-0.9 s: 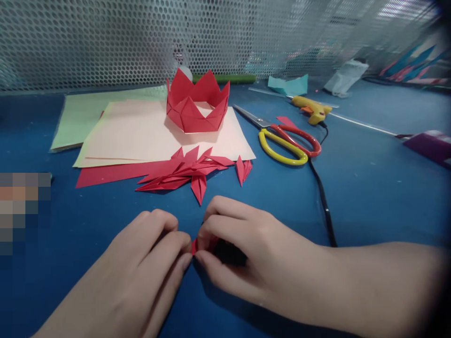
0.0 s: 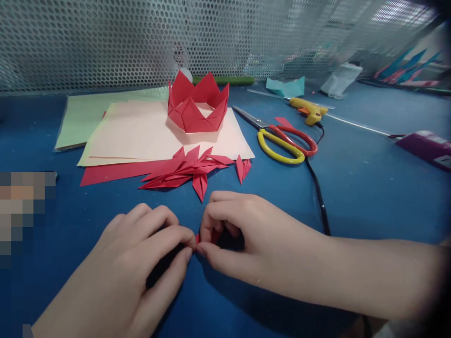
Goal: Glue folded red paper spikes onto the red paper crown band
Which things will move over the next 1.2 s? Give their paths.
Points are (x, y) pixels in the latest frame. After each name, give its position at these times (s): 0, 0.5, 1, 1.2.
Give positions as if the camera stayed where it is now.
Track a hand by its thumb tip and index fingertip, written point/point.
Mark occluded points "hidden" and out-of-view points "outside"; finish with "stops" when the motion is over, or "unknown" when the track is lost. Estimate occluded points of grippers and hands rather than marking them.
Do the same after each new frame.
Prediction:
left hand: (178, 251)/(188, 246) (183, 243)/(189, 238) (184, 244)/(187, 244) (184, 249)/(185, 249)
right hand: (206, 249)/(208, 251) (208, 241)/(212, 246) (208, 237)/(199, 235) (215, 237)/(197, 241)

